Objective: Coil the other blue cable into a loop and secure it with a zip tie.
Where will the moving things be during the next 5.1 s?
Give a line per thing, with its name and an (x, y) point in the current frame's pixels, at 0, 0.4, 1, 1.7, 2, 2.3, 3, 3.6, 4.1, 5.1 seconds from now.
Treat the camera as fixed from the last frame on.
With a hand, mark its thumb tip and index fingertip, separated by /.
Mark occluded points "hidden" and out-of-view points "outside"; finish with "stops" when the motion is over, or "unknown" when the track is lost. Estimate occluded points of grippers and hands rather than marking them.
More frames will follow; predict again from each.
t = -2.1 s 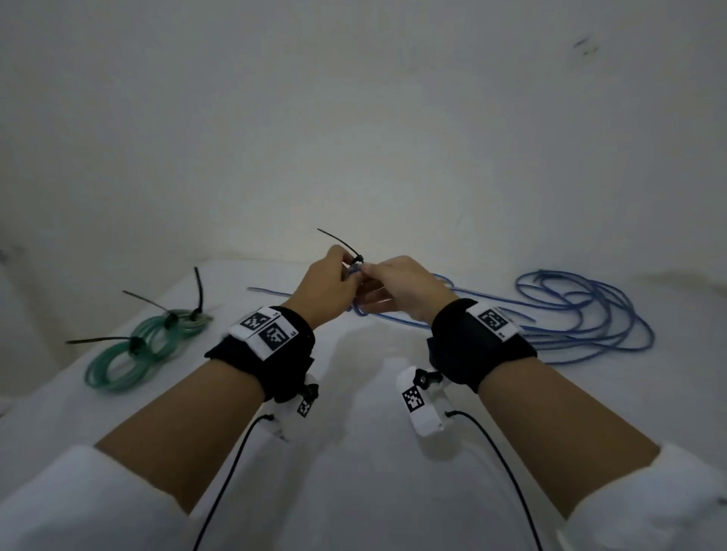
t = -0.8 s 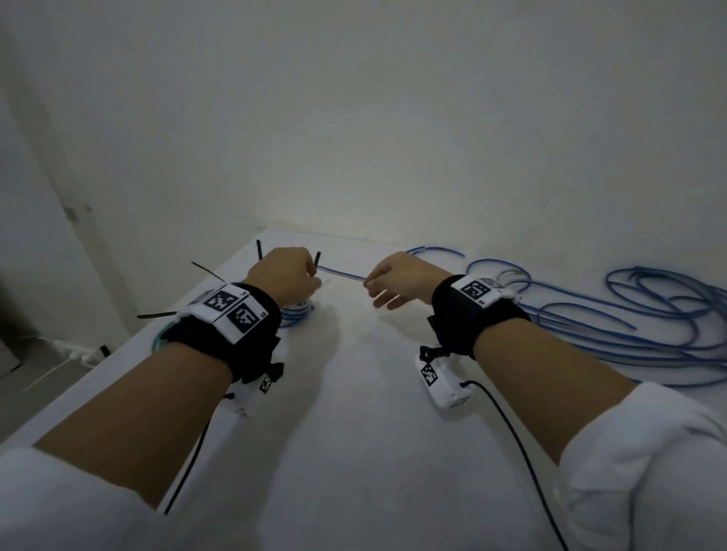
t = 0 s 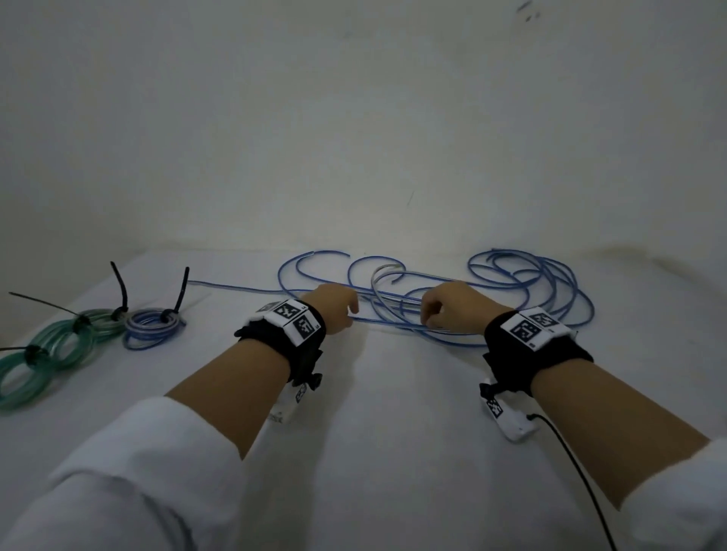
blue cable: (403, 309) (392, 291) (399, 245) (417, 241) (420, 251) (406, 257) (396, 276) (396, 246) (399, 235) (377, 228)
left hand: (351, 319)/(353, 310) (341, 285)/(339, 286) (321, 280)/(323, 286) (355, 235)/(369, 231) (361, 242)/(377, 239) (362, 249)/(380, 243) (382, 274)/(387, 289) (375, 244)/(381, 267) (370, 240)/(386, 252) (357, 217)/(368, 230)
right hand: (426, 324)/(422, 322) (427, 296)/(425, 296) (459, 254)/(451, 255) (453, 276)/(443, 269) (455, 284)/(443, 275) (436, 284)/(435, 273) (416, 274)/(406, 282) (438, 265)/(441, 254) (443, 273)/(440, 276) (453, 284)/(440, 286)

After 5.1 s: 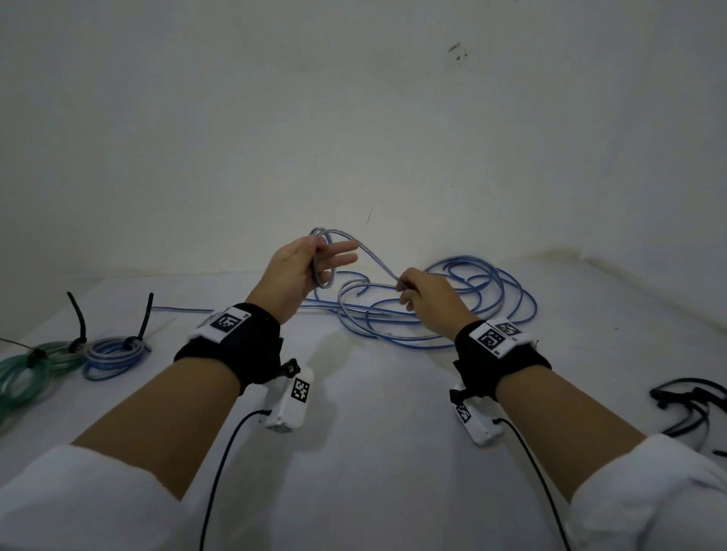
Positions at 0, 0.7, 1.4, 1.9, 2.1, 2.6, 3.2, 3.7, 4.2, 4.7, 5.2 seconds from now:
blue cable: (335, 244) (338, 257) (359, 280) (356, 281) (352, 283) (348, 275) (331, 258) (315, 241) (327, 257) (354, 282) (348, 279)
left hand: (316, 235)/(327, 246) (338, 258)/(346, 271) (355, 274)/(361, 292) (348, 275)/(355, 296) (341, 269)/(347, 292) (344, 260)/(360, 282) (320, 246)/(331, 255) (316, 237)/(323, 233) (333, 265)/(338, 273) (351, 277)/(350, 294) (349, 272)/(346, 292)
right hand: (410, 292)/(398, 294) (389, 286)/(380, 285) (371, 279)/(372, 283) (364, 277)/(374, 291) (374, 271)/(379, 280) (379, 267)/(375, 277) (414, 273)/(410, 278) (390, 287)/(388, 284) (373, 292)/(373, 278) (374, 277)/(372, 281) (370, 278)/(371, 277)

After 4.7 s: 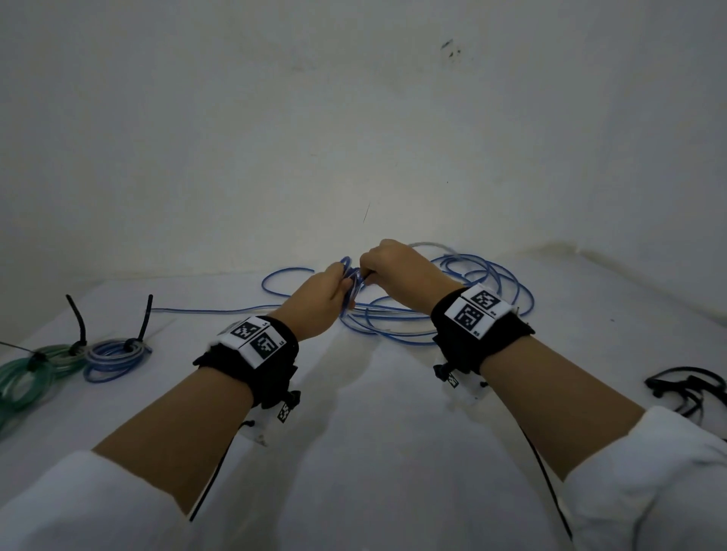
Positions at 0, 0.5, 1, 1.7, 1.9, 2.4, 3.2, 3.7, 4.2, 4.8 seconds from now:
blue cable: (351, 278) (346, 276) (341, 268) (326, 241) (329, 232) (320, 223) (344, 275) (351, 283) (333, 262) (338, 260)
left hand: (348, 274)/(348, 290) (347, 269)/(344, 289) (337, 261)/(335, 279) (317, 225)/(331, 237) (317, 213)/(335, 223) (327, 232)/(331, 222) (346, 282)/(345, 294) (349, 280)/(353, 290) (326, 255)/(330, 266) (325, 242)/(335, 258)
right hand: (371, 274)/(370, 278) (367, 275)/(368, 274) (392, 254)/(387, 254) (402, 254)/(394, 251) (394, 264)/(374, 263) (386, 284)/(369, 284) (373, 276)/(369, 277) (364, 266)/(365, 267) (395, 268)/(390, 261) (374, 290)/(369, 287)

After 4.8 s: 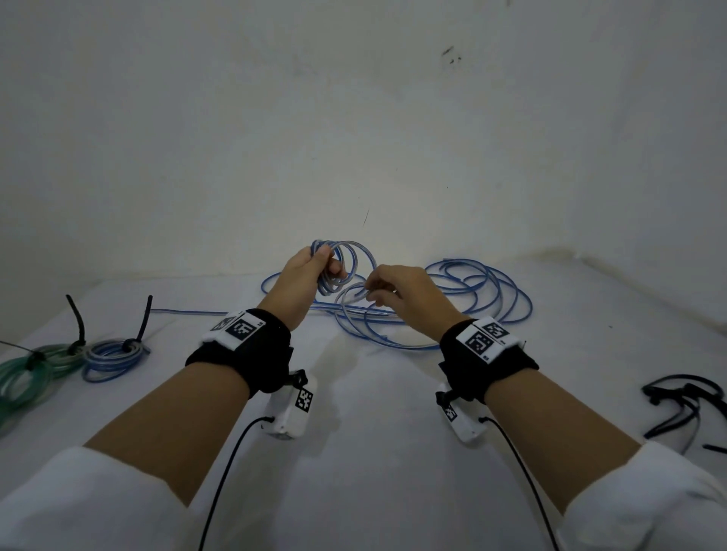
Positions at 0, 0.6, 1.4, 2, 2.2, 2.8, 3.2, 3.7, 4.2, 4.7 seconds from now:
blue cable: (337, 264) (348, 268) (379, 290) (407, 297) (418, 296) (528, 306) (617, 333) (622, 340) (613, 339) (524, 305)
black zip tie: hidden hidden hidden hidden hidden hidden hidden outside outside (592, 285)
left hand: (325, 245)/(334, 262) (343, 258)/(355, 260) (382, 270)/(374, 278) (399, 275)/(406, 288) (406, 278)/(416, 293) (523, 280)/(526, 303) (613, 306)/(608, 329) (615, 313)/(612, 337) (608, 313)/(602, 337) (518, 283)/(512, 305)
right hand: (373, 293)/(368, 291) (355, 282)/(361, 291) (371, 276)/(373, 272) (413, 284)/(408, 277) (426, 282)/(421, 274) (541, 291)/(537, 288) (703, 367)/(697, 366) outside outside (602, 320)/(594, 318)

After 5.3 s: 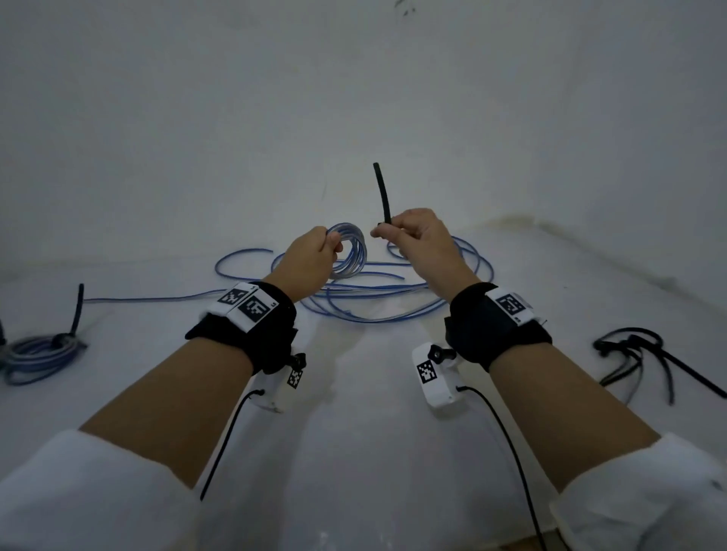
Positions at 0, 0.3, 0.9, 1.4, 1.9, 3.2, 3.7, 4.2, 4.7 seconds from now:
blue cable: (346, 250) (322, 237) (315, 227) (319, 238) (316, 244) (320, 249) (321, 239) stops
black zip tie: (384, 201) (345, 201) (330, 210) (350, 218) (333, 224) (330, 236) (337, 231) (331, 245) (339, 238)
left hand: (335, 229)/(336, 249) (310, 218)/(315, 236) (307, 208)/(310, 224) (309, 220)/(310, 238) (308, 226)/(309, 244) (308, 227)/(303, 231) (312, 221)/(311, 228) (313, 224)/(313, 228) (317, 227)/(318, 230)
right hand: (377, 226)/(372, 231) (347, 230)/(348, 219) (334, 225)/(328, 233) (348, 236)/(339, 228) (328, 237)/(328, 243) (323, 245)/(327, 236) (337, 218)/(339, 215) (333, 232)/(336, 239) (338, 227)/(340, 236)

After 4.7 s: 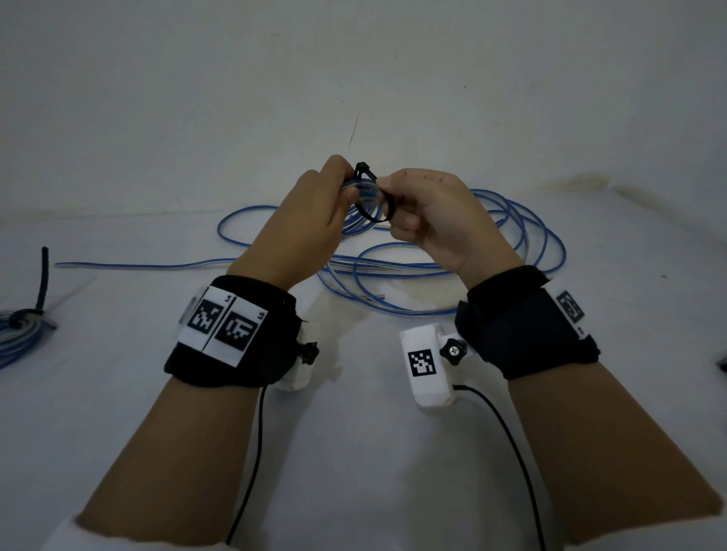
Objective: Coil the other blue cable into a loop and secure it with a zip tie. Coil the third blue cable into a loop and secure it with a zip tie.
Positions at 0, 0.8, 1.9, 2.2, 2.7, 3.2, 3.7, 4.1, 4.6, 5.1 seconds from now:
blue cable: (361, 206) (368, 227) (384, 270) (252, 236) (26, 313) outside outside stops
black zip tie: (382, 201) (378, 193) (391, 210) (244, 180) (34, 248) outside outside stops
left hand: (351, 184)/(351, 187) (366, 192)/(377, 187) (381, 226)/(374, 236) (239, 189)/(237, 198) outside/(12, 259) outside outside (136, 218)/(140, 223) (330, 293)/(334, 264) (315, 304)/(319, 291)
right hand: (381, 185)/(385, 200) (383, 171)/(390, 173) (385, 165)/(393, 173) (269, 187)/(270, 212) (26, 281)/(39, 284) outside (3, 330)/outside (260, 284)/(262, 282) (387, 296)/(391, 260) (404, 301)/(401, 293)

